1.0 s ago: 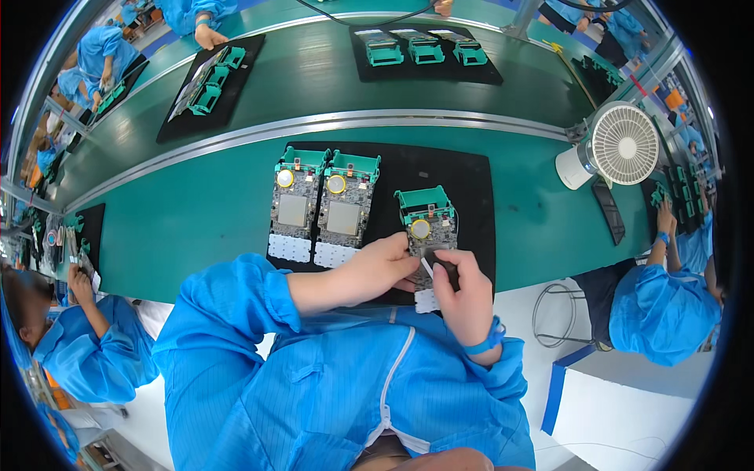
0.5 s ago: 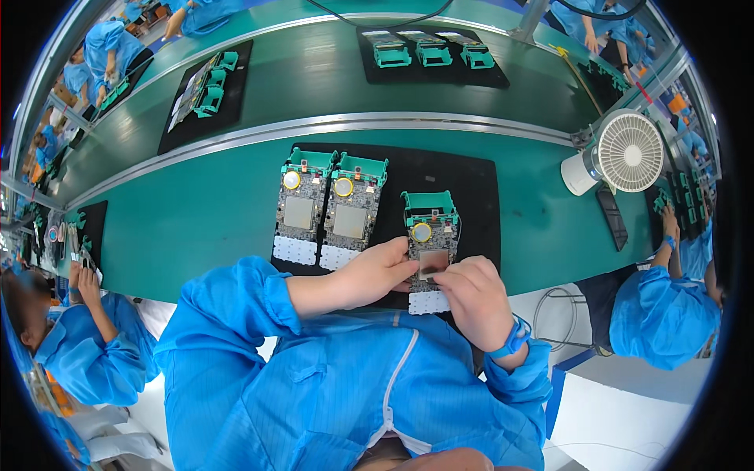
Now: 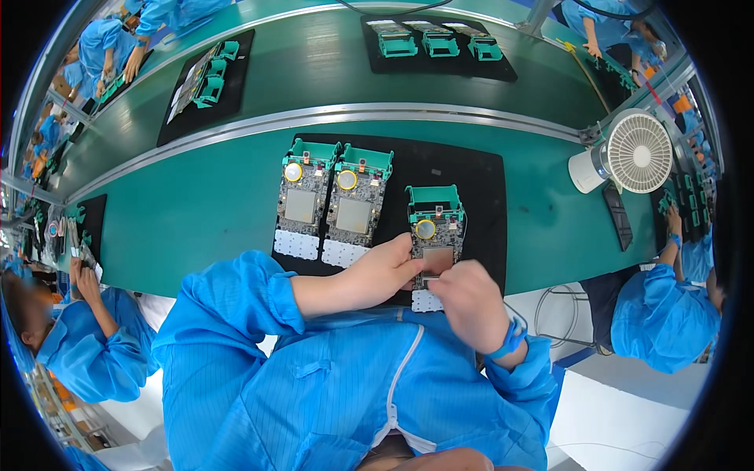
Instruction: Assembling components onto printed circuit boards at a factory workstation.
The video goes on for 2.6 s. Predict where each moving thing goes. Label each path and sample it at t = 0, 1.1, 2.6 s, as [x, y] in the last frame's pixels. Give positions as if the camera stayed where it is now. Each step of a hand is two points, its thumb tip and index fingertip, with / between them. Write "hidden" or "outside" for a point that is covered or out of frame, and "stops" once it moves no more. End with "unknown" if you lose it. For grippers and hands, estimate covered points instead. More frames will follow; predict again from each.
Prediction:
left hand: [423, 261]/[424, 254] [422, 259]/[433, 247] [446, 250]/[455, 239]
right hand: [440, 300]/[432, 287] [477, 269]/[477, 255] [465, 258]/[468, 245]

